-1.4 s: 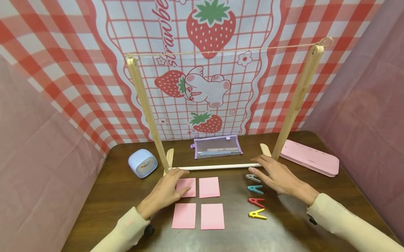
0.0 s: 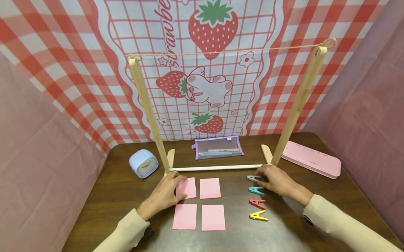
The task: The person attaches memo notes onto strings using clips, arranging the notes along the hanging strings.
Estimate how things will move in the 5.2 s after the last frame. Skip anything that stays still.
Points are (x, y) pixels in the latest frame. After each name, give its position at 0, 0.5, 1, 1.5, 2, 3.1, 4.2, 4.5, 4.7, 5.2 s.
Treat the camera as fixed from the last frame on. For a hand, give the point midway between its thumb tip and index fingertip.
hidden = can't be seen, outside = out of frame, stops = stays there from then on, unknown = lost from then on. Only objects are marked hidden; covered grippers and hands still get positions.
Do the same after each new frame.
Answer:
pink memo note: (186, 188) (186, 188) (189, 182) (188, 175) (187, 166) (187, 141) (175, 107) (173, 99) (170, 95) (168, 92)
gray clothespin: (254, 178) (253, 177) (252, 176) (248, 173) (235, 165) (209, 120) (174, 52) (165, 46) (161, 42) (159, 49)
left hand: (187, 187) (187, 185) (187, 176) (187, 176) (186, 168) (184, 145) (173, 113) (172, 106) (170, 103) (168, 99)
right hand: (255, 179) (255, 178) (253, 177) (248, 174) (236, 165) (207, 119) (174, 45) (164, 34) (159, 29) (154, 38)

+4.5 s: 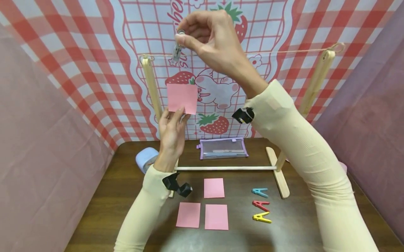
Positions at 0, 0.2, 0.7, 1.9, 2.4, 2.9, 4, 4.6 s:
pink memo note: (182, 99) (180, 94) (178, 92) (177, 89) (177, 89) (177, 86) (175, 83) (175, 83)
gray clothespin: (178, 48) (174, 43) (172, 51) (173, 65) (173, 64) (173, 59) stops
left hand: (181, 106) (179, 102) (178, 98) (176, 96) (176, 96) (175, 95) (178, 102) (184, 119)
right hand: (177, 37) (173, 31) (167, 40) (167, 59) (167, 58) (168, 51) (198, 71) (222, 110)

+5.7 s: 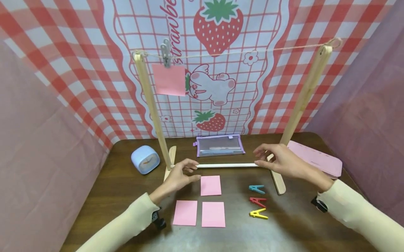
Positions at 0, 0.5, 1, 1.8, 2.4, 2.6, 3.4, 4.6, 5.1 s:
pink memo note: (211, 185) (211, 185) (211, 185) (211, 185) (210, 186) (211, 186) (212, 184) (210, 169) (206, 159)
light blue clothespin: (256, 188) (256, 188) (256, 188) (255, 188) (254, 187) (253, 186) (250, 182) (246, 172) (242, 165)
left hand: (199, 171) (202, 181) (204, 183) (204, 185) (205, 184) (205, 183) (206, 179) (202, 170) (200, 160)
right hand: (253, 160) (258, 178) (259, 186) (258, 188) (258, 188) (257, 187) (254, 183) (245, 173) (241, 164)

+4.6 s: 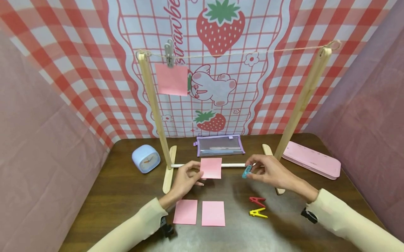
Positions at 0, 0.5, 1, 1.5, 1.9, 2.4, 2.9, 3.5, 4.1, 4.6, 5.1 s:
pink memo note: (211, 168) (208, 157) (209, 146) (211, 133) (208, 117) (209, 103) (208, 94) (207, 87) stops
light blue clothespin: (247, 171) (243, 164) (238, 147) (233, 130) (230, 114) (226, 86) (224, 60) (214, 43) (205, 52) (205, 57) (206, 59)
left hand: (203, 169) (201, 159) (200, 147) (203, 133) (200, 118) (201, 104) (199, 95) (198, 89) (198, 86) stops
right hand: (246, 172) (241, 164) (238, 149) (233, 129) (231, 114) (227, 83) (224, 52) (211, 31) (200, 41) (200, 49) (201, 52)

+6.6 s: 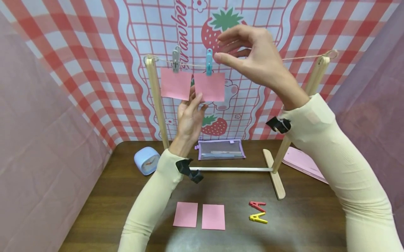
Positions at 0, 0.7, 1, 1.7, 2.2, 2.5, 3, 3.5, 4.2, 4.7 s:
left hand: (198, 92) (199, 109) (198, 120) (195, 143) (192, 159) (192, 169) (191, 182) (189, 195) (188, 206) (189, 210)
right hand: (216, 50) (242, 68) (252, 88) (264, 122) (268, 144) (267, 157) (261, 177) (257, 190) (255, 197) (255, 199)

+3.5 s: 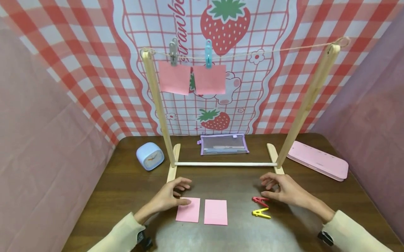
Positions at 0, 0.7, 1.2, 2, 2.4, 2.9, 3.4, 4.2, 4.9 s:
pink memo note: (188, 210) (188, 210) (189, 209) (190, 209) (190, 210) (190, 209) (189, 199) (196, 184) (200, 179)
red clothespin: (260, 201) (260, 201) (258, 197) (259, 197) (258, 197) (259, 193) (259, 192) (259, 188) (258, 184)
left hand: (191, 191) (190, 203) (191, 206) (191, 208) (191, 208) (192, 208) (189, 194) (191, 188) (196, 182)
right hand: (260, 186) (258, 193) (258, 195) (262, 198) (262, 197) (261, 196) (261, 194) (261, 189) (259, 184)

